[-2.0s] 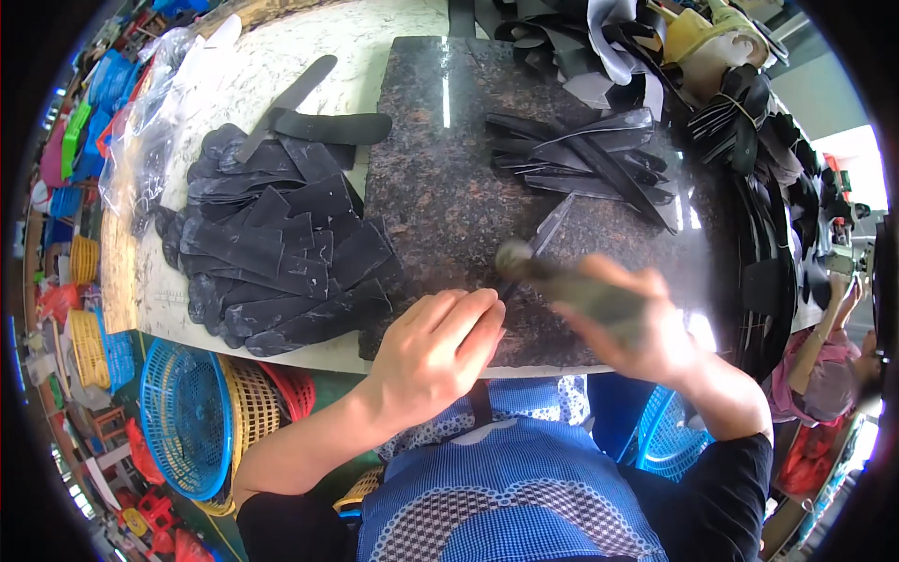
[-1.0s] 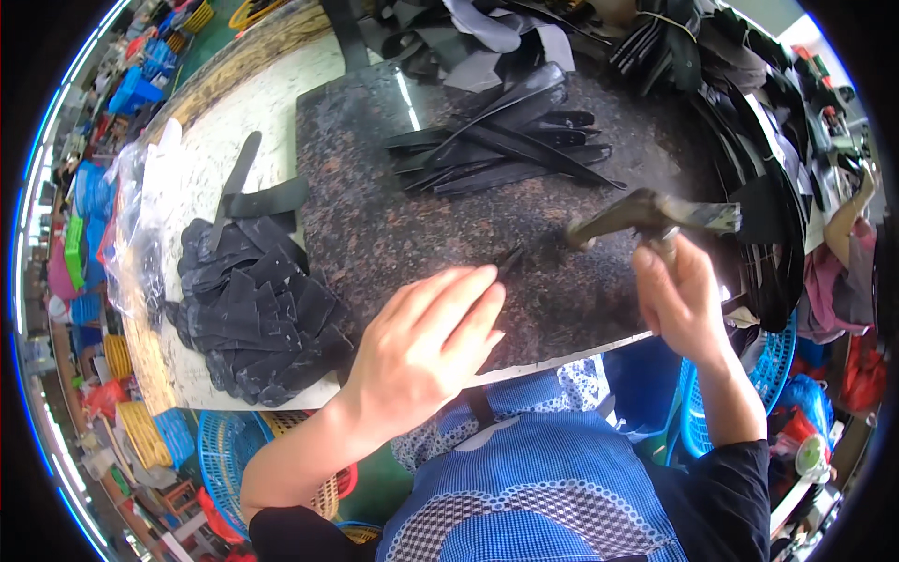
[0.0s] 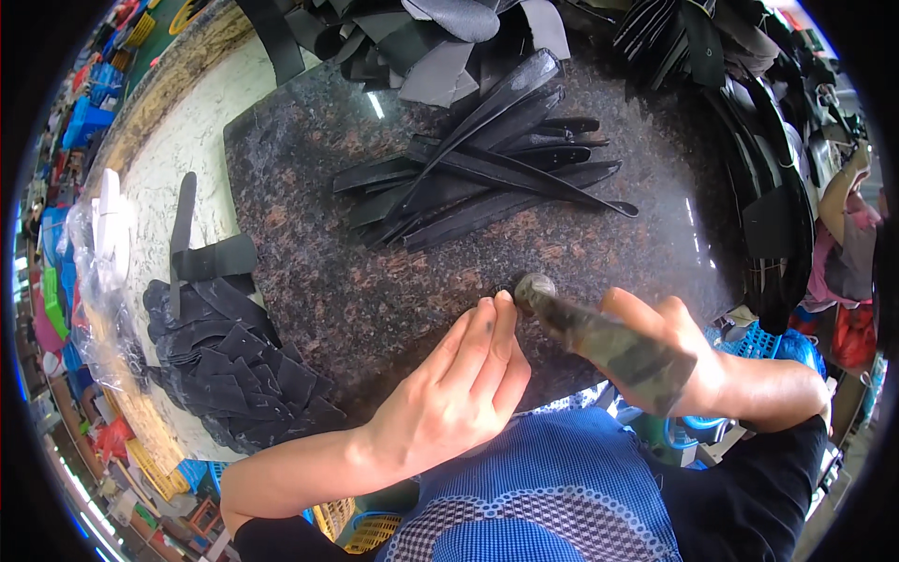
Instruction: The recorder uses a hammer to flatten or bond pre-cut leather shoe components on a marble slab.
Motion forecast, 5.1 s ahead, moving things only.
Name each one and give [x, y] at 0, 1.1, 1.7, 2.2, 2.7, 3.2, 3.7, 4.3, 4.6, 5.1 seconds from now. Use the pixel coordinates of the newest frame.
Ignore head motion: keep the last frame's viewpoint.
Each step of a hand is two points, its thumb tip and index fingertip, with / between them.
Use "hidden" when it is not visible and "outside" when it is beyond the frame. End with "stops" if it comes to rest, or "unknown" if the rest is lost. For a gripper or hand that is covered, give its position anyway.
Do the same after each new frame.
metal hammer with wooden handle: [607, 341] [688, 213] [678, 201] [693, 190] [684, 226] [383, 378] [211, 376] [406, 372] [676, 284] [623, 351]
black leather strip: [482, 302] [412, 320] hidden hidden hidden hidden hidden hidden hidden [468, 108]
black leather strip: hidden hidden hidden hidden [219, 388] [124, 392] [168, 467] [385, 455] [535, 339] [530, 337]
left hand: [493, 365]/[496, 339] [409, 352]/[388, 304] [426, 134]/[448, 114] [216, 358]/[213, 343] [223, 402]/[213, 409] [122, 408]/[119, 395] [145, 468]/[146, 459] [379, 438]/[385, 425] [523, 345]/[515, 336] [515, 342]/[531, 326]
right hand: [593, 361]/[607, 336] [677, 238]/[665, 282] [677, 236]/[655, 271] [694, 219]/[676, 237] [662, 263]/[645, 258] [388, 436]/[414, 410] [232, 397]/[256, 394] [395, 446]/[412, 414] [631, 332]/[632, 330] [610, 375]/[606, 354]

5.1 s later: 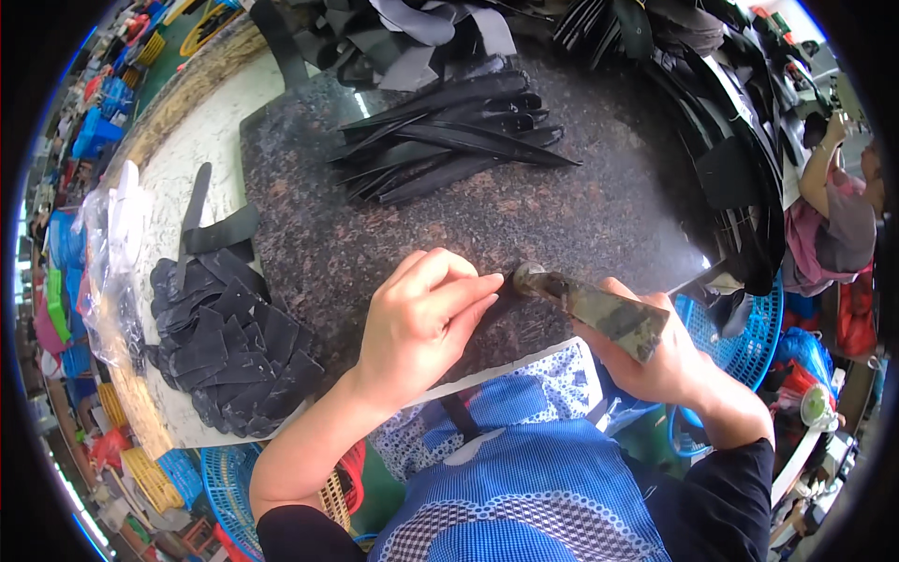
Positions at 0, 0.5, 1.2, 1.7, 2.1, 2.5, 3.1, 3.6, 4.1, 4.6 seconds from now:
metal hammer with wooden handle: [594, 305] [635, 259] [593, 235] [577, 237] [546, 320] [551, 316] [513, 308] [486, 332] [495, 360] [530, 359]
black leather strip: [499, 292] [497, 289] [487, 276] [471, 288] [468, 289] [457, 310] [434, 327] [435, 324] [430, 332] [445, 369]
left hand: [486, 301]/[498, 280] [479, 309]/[493, 286] [455, 301]/[477, 266] [442, 331]/[447, 302] [431, 353]/[435, 321] [419, 375]/[419, 347] [397, 392]/[390, 373] [396, 396]/[379, 385] [397, 397]/[381, 395] [410, 369]/[392, 353]
right hand: [584, 330]/[577, 310] [605, 298]/[591, 270] [571, 274]/[569, 265] [548, 304]/[541, 273] [534, 325]/[526, 299] [522, 319]/[519, 306] [487, 359]/[478, 335] [466, 377]/[460, 352] [466, 388]/[455, 361] [508, 379]/[505, 353]

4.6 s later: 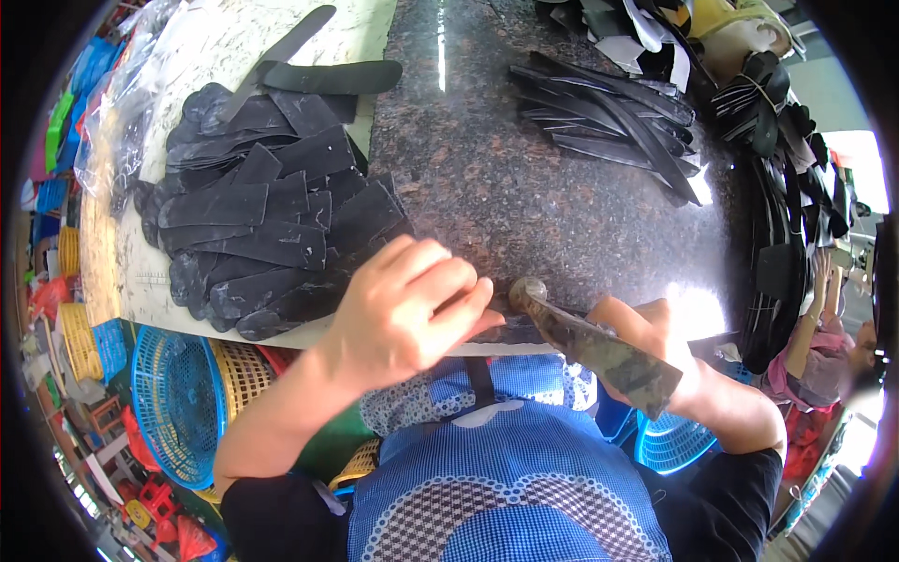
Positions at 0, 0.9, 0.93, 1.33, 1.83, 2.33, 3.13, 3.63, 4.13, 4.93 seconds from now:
metal hammer with wooden handle: [597, 347] [595, 327] [605, 310] [612, 231] [577, 202] stops
black leather strip: [531, 329] [531, 330] [536, 326] [521, 324] [516, 323] [525, 330] [503, 327] [506, 327] [504, 323] [523, 327]
left hand: [482, 317]/[486, 293] [484, 323]/[491, 315] [485, 321]/[490, 312] [489, 318]/[502, 297] [486, 309]/[486, 306] [481, 326]/[494, 300] [481, 331]/[486, 311] [481, 341]/[494, 323] [489, 337]/[487, 327] [498, 320]/[503, 300]
right hand: [579, 359]/[592, 333] [583, 351]/[590, 321] [587, 340]/[595, 314] [620, 255]/[637, 235] [537, 383]/[518, 353] [548, 319]/[561, 310] [513, 314]/[539, 344] [522, 312]/[546, 342] [516, 308]/[548, 335] [530, 299]/[551, 329]

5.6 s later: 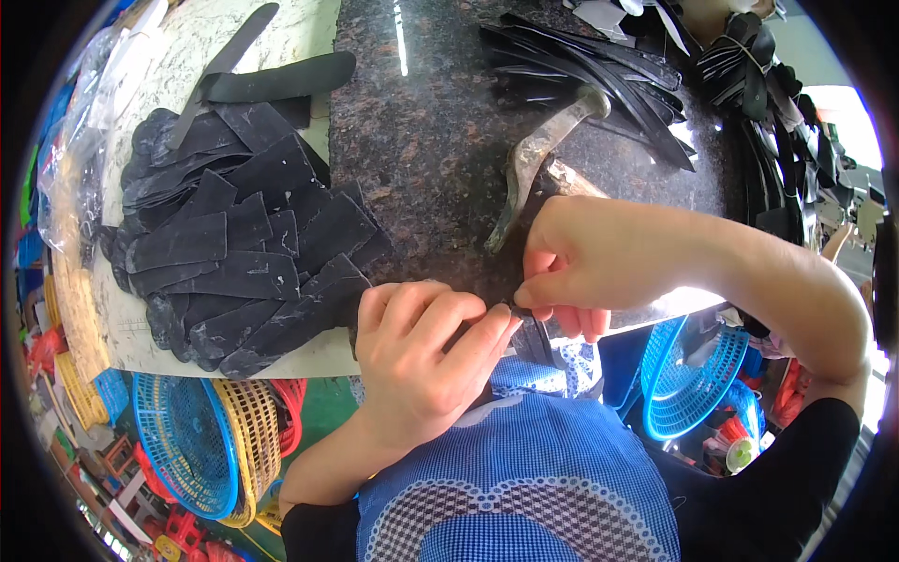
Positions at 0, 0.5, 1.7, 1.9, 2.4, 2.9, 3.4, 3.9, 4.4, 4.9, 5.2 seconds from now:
metal hammer with wooden handle: [556, 173] [556, 173] [636, 263] [642, 250] [623, 297] [686, 214] [655, 196] [641, 220] [643, 188] [608, 226] [606, 227]
black leather strip: [525, 329] [529, 333] [495, 323] [491, 333] [493, 350] [550, 221] [538, 233] [531, 247] [526, 248] [532, 234] [522, 236]
left hand: [497, 328]/[501, 315] [499, 332]/[505, 320] [531, 254]/[546, 231] [535, 267]/[548, 240] [532, 276]/[548, 249] [544, 224]/[560, 208] [529, 250]/[546, 223] [497, 289]/[518, 258] [486, 289]/[497, 275] [478, 311]/[493, 271] [460, 330]/[473, 288]
right hand: [537, 297]/[566, 315] [524, 287]/[551, 290] [632, 296]/[639, 265] [639, 282]/[656, 258] [630, 286]/[649, 266] [665, 238]/[659, 218] [635, 244]/[641, 209] [613, 267]/[613, 224] [613, 251]/[606, 228] [592, 276]/[585, 243] [577, 275]/[576, 252]

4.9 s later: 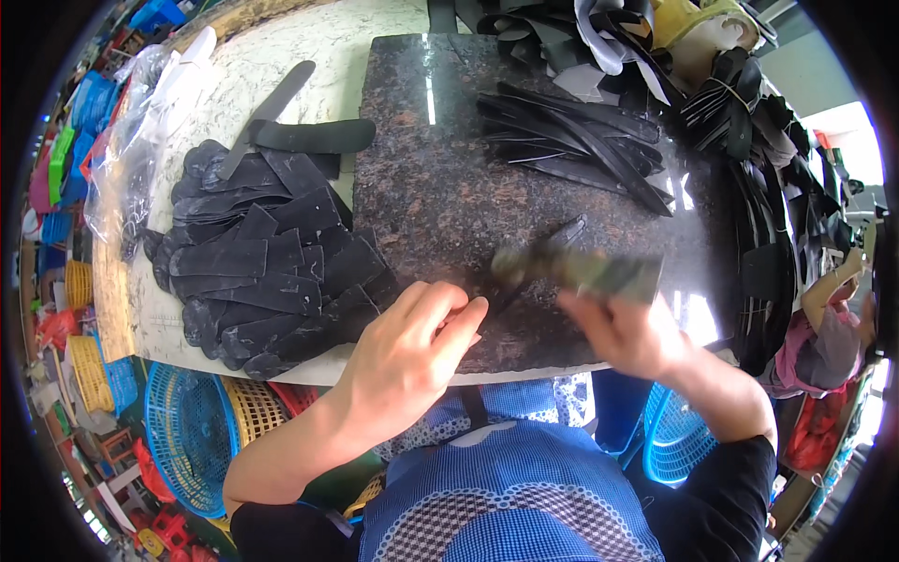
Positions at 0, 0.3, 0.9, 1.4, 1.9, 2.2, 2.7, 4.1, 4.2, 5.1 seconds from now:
metal hammer with wooden handle: [583, 271] [578, 272] [521, 364] [499, 345] [671, 123] [596, 195] [488, 201] [636, 286] [644, 311] [629, 259]
black leather strip: [520, 278] [509, 281] [506, 281] [494, 268] [589, 134] hidden hidden [583, 163] stops
black leather strip: hidden hidden hidden hidden hidden [245, 250] [199, 272] [548, 296] [545, 298] [539, 284]
left hand: [467, 341]/[479, 307] [450, 357]/[462, 321] [447, 361]/[436, 354] [445, 362]/[416, 377] [291, 290]/[283, 277] [237, 277]/[224, 263] [178, 301]/[195, 287] [508, 318]/[535, 286] [504, 321]/[533, 290] [496, 310]/[516, 282]
right hand: [568, 315]/[560, 286] [553, 314]/[551, 294] [535, 351]/[529, 334] [521, 352]/[513, 322] [630, 178]/[637, 147] [565, 251]/[555, 200] [468, 311]/[488, 274] [615, 322]/[623, 297] [615, 321]/[620, 296] [604, 307]/[603, 281]

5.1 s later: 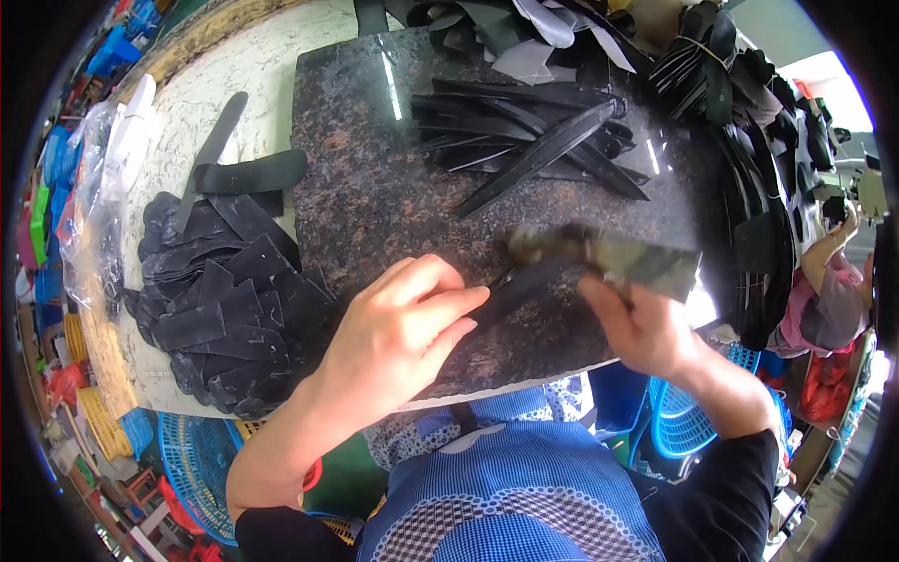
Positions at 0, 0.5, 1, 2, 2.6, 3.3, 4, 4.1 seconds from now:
metal hammer with wooden handle: [607, 256] [588, 272] [570, 284] [510, 346] [497, 349] [535, 338] [516, 382] [575, 306]
black leather strip: [508, 295] [490, 308] [470, 319] [470, 315] [462, 315] [479, 362] [481, 351] [493, 357]
left hand: [467, 328]/[483, 297] [446, 347]/[456, 316] [431, 362]/[437, 332] [412, 382]/[400, 372] [409, 386]/[394, 381] [428, 371]/[417, 366] [430, 373]/[421, 369] [435, 362]/[431, 356]
right hand: [584, 310]/[579, 284] [563, 320]/[560, 297] [542, 334]/[537, 304] [499, 364]/[498, 341] [494, 380]/[488, 351] [524, 371]/[524, 348] [522, 374]/[525, 349] [542, 356]/[544, 331]

